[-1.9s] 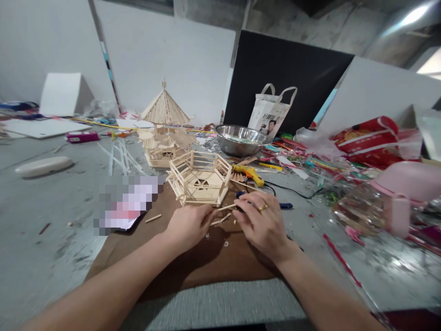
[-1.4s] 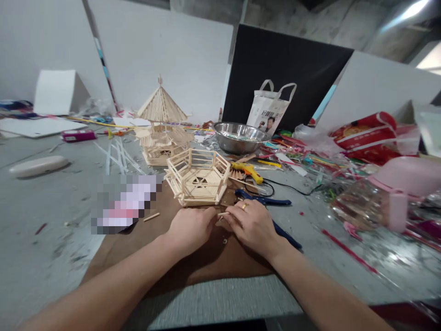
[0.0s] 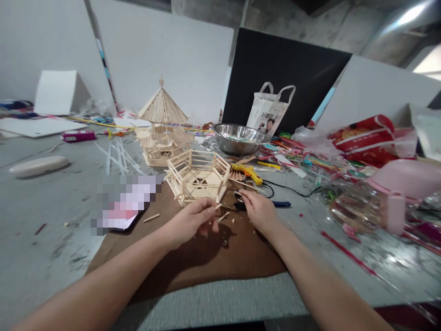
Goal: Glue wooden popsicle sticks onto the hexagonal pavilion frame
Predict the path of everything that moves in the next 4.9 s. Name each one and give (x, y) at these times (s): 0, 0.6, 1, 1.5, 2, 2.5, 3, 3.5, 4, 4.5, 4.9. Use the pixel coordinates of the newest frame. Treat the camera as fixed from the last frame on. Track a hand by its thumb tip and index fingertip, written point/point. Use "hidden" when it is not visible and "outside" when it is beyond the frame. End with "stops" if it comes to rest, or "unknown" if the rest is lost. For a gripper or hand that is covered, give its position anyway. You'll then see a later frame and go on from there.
thin wooden stick: (216, 208) (203, 204) (198, 196) (199, 181) (202, 182) stops
left hand: (219, 207)/(218, 214) (208, 192)/(207, 194) (201, 189)/(198, 188) (183, 181)/(185, 168) (190, 188)/(193, 179) (193, 183)/(191, 183) stops
right hand: (244, 197)/(238, 191) (210, 219)/(210, 215) (199, 215)/(197, 210) (216, 177)/(213, 174) (211, 183)/(211, 185) (210, 183)/(210, 185) (216, 185)/(217, 182) (216, 182)/(219, 182) stops

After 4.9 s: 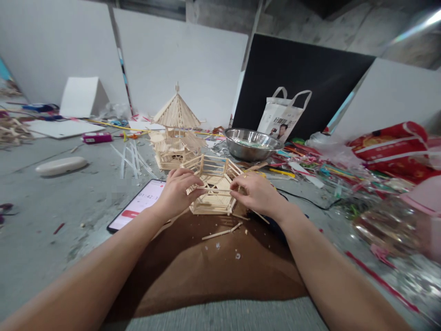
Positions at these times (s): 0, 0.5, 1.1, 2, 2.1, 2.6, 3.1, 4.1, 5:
left hand: (205, 190)/(202, 186) (205, 189)/(201, 188) (205, 188)/(200, 188) (218, 199)/(221, 190) (219, 202)/(223, 191) (156, 171)/(149, 157) (146, 185)/(158, 188) (150, 186)/(162, 186) (207, 193)/(210, 177)

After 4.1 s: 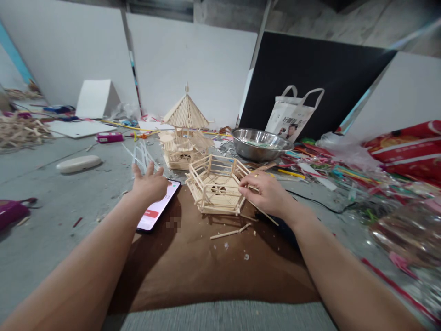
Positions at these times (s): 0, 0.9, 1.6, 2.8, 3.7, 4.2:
left hand: (160, 185)/(171, 185) (217, 193)/(220, 178) (214, 191)/(213, 186) (215, 188)/(210, 188) stops

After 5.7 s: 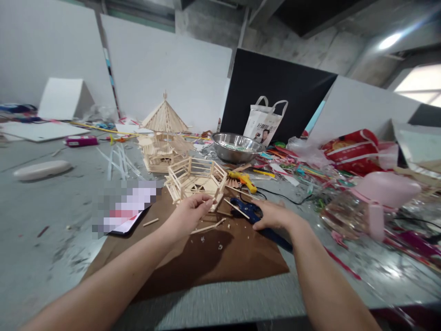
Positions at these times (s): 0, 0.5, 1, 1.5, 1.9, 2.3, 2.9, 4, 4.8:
thin wooden stick: (211, 200) (213, 213) (210, 209) (206, 207) (204, 210) (204, 210) (206, 223) (210, 204) (207, 212)
dark blue cutting pliers: hidden (266, 195) (250, 192) (227, 210) (224, 213) (224, 213) (234, 199) (234, 211) (225, 213)
left hand: (215, 200)/(216, 206) (213, 216)/(212, 224) (209, 210)/(210, 214) (210, 207)/(212, 210) (209, 211)/(213, 214) (210, 212)/(214, 216) (206, 201)/(204, 204) (204, 200)/(200, 203) (210, 212)/(208, 219)

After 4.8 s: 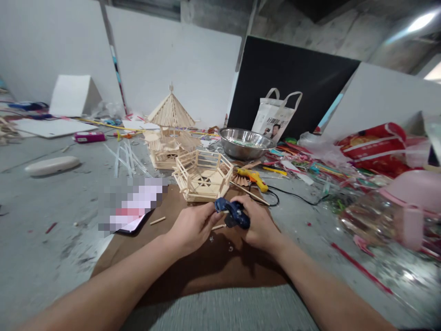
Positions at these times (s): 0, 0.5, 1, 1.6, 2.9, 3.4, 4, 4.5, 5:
left hand: (219, 213)/(217, 220) (220, 215)/(220, 223) (220, 215)/(221, 224) (220, 215)/(221, 224) (221, 214)/(219, 223) (221, 214)/(220, 224) (221, 214)/(223, 220) (218, 212)/(223, 213) (225, 216)/(233, 216)

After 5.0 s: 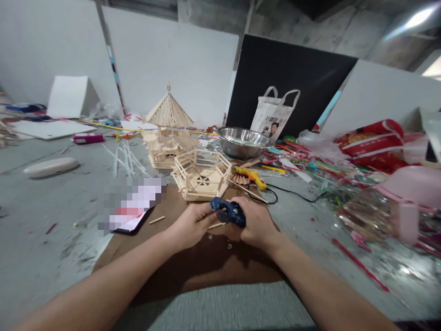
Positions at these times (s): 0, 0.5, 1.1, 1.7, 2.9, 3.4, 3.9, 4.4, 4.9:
left hand: (223, 214)/(231, 214) (223, 214)/(228, 217) (220, 214)/(228, 214) (224, 218)/(228, 226) (224, 219)/(224, 232) (217, 212)/(220, 214) (225, 217)/(225, 228) (224, 217)/(225, 224) (221, 211)/(228, 210)

